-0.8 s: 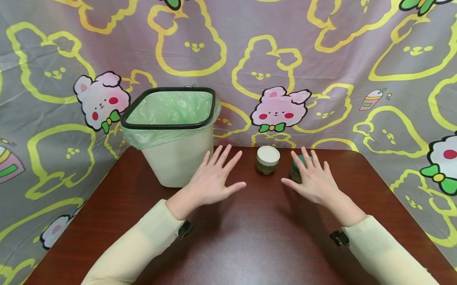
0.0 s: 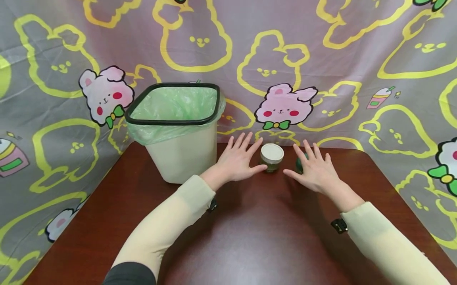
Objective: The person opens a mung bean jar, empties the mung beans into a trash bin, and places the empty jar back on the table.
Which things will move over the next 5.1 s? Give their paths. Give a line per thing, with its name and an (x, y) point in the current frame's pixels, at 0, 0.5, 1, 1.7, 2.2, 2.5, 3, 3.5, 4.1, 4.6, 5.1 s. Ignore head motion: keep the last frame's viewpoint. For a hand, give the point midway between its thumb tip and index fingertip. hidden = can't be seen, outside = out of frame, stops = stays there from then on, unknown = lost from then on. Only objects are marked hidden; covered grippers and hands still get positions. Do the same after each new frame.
clear jar of mung beans: (271, 162) (271, 162) (271, 162) (271, 162) (271, 162) (268, 162) (269, 158) (270, 148) stops
white jar lid: (272, 152) (272, 152) (272, 152) (272, 152) (272, 152) (270, 151) (272, 148) (277, 140) stops
right hand: (290, 158) (292, 155) (288, 148) (273, 147) (267, 149) (266, 150) (269, 147) (276, 136) stops

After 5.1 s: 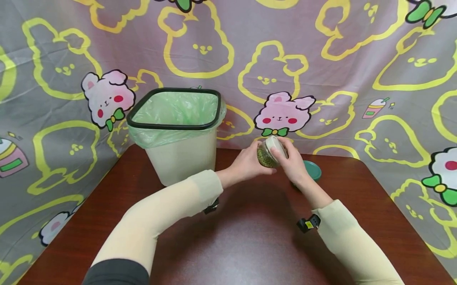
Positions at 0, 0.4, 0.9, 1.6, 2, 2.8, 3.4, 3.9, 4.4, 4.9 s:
clear jar of mung beans: (268, 154) (265, 155) (264, 158) (261, 161) stops
white jar lid: (276, 147) (274, 148) (273, 152) (270, 156) stops
left hand: (269, 156) (266, 158) (266, 161) (266, 166) (264, 167) stops
right hand: (273, 143) (273, 145) (271, 148) (269, 152) (270, 151) (269, 152) (269, 151) (268, 153) (270, 154) (268, 157)

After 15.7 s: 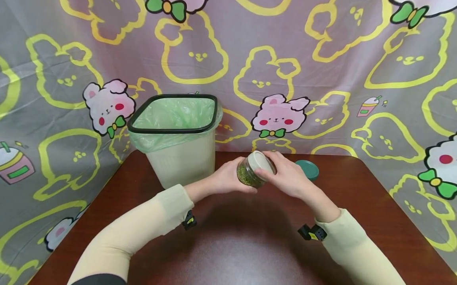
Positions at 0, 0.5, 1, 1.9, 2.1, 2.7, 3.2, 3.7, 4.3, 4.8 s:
clear jar of mung beans: (250, 173) (250, 173) (249, 172) (250, 172) (249, 171) (249, 172) (247, 173) (234, 171) (231, 172) (230, 173)
white jar lid: (261, 165) (261, 165) (262, 166) (262, 163) (262, 163) (263, 166) (267, 164) (270, 174) (265, 197) (267, 201)
left hand: (254, 178) (254, 177) (254, 178) (254, 176) (254, 176) (254, 178) (250, 179) (236, 177) (233, 179) (232, 179)
right hand: (258, 162) (258, 165) (259, 165) (258, 163) (258, 163) (258, 166) (263, 162) (268, 172) (264, 198) (265, 203)

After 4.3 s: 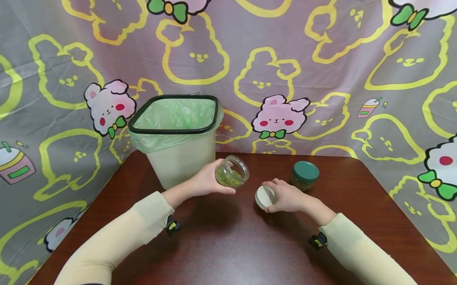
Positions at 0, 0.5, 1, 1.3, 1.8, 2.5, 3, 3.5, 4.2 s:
clear jar of mung beans: (231, 173) (231, 173) (230, 173) (229, 173) (225, 171) (203, 163) (180, 144) (156, 127) (136, 111)
left hand: (233, 179) (232, 180) (232, 180) (231, 179) (227, 177) (207, 169) (186, 152) (162, 134) (144, 117)
right hand: (264, 198) (266, 203) (265, 204) (262, 195) (254, 176) (239, 148) (219, 131) (203, 131) (197, 134)

